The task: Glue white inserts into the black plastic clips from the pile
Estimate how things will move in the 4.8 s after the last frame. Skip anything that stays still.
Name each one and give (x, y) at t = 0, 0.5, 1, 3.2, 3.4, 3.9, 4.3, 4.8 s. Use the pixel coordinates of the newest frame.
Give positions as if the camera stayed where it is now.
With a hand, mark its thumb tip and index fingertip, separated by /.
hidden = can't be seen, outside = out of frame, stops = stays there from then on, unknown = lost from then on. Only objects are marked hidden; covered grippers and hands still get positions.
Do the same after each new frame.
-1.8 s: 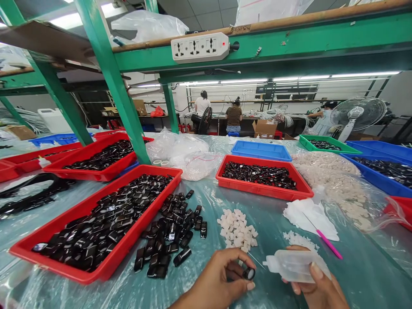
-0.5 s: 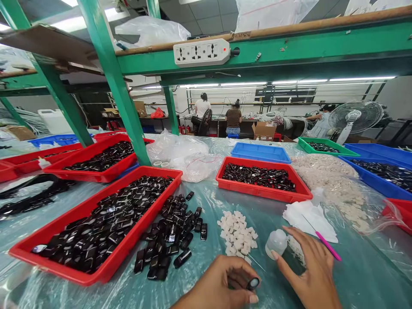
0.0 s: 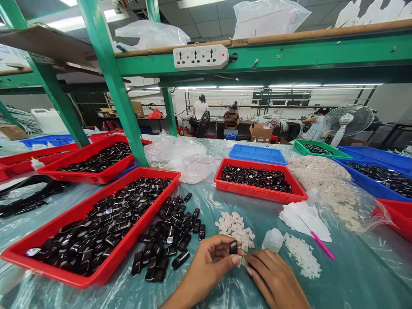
translucent squeeze glue bottle: (272, 241) (272, 241) (272, 241) (280, 268) (283, 253) (274, 245) stops
black plastic clip: (234, 248) (240, 260) (240, 262) (241, 266) (242, 266) (239, 259) (234, 248) (236, 251)
left hand: (244, 259)/(242, 250) (244, 271)/(244, 258) (247, 275)/(244, 260) (248, 278)/(248, 263) (247, 279)/(246, 261) (245, 270)/(245, 258) (241, 256)/(240, 248) (244, 259)/(244, 253)
right hand: (251, 269)/(242, 260) (250, 269)/(240, 270) (280, 254)/(281, 235) (281, 257)/(274, 254) (285, 252)/(275, 239) (270, 247)/(273, 234) (258, 273)/(249, 267) (255, 267)/(247, 265)

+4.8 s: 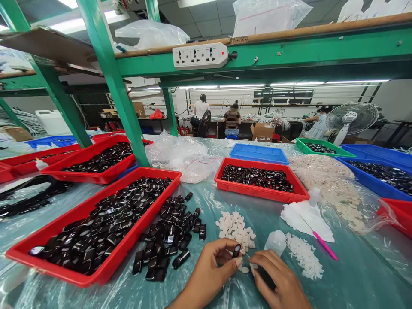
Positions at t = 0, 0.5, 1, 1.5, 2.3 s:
black plastic clip: (236, 251) (245, 271) (251, 269) (246, 265) (248, 268)
small white insert: (244, 270) (254, 267) (255, 265) (250, 260) (254, 264)
left hand: (245, 260)/(245, 253) (254, 279)/(259, 280) (258, 275)/(263, 296) (253, 270)/(254, 293) (258, 277)/(260, 281)
right hand: (256, 268)/(248, 265) (258, 272)/(247, 256) (260, 273)/(252, 260) (256, 279)/(248, 260) (294, 251)/(287, 254)

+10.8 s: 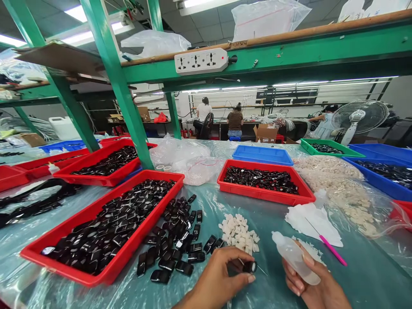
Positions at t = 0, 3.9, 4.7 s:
translucent squeeze glue bottle: (296, 259) hidden (275, 251)
black plastic clip: (249, 267) (251, 273) (238, 249)
left hand: (254, 279)/(255, 262) (259, 290)/(259, 269) (243, 244)/(248, 245)

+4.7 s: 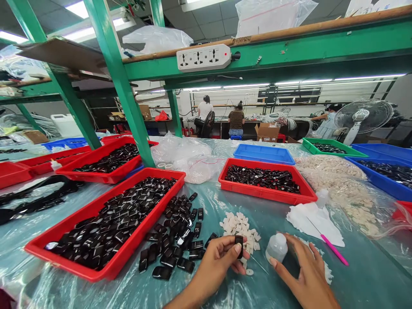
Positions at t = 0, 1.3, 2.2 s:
black plastic clip: (239, 246) (253, 271) (256, 264)
small white insert: (250, 272) (260, 267) (260, 259)
left hand: (245, 242)/(249, 243) (266, 279)/(275, 288) (260, 268)/(263, 288)
right hand: (276, 256)/(279, 238) (267, 273)/(257, 265) (278, 274)/(273, 259)

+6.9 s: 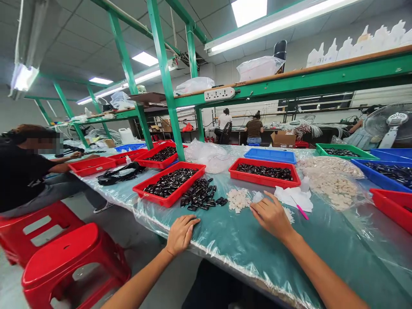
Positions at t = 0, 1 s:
left hand: (193, 226)/(200, 221) (227, 213)/(230, 201)
right hand: (249, 208)/(246, 200) (255, 205)/(251, 208)

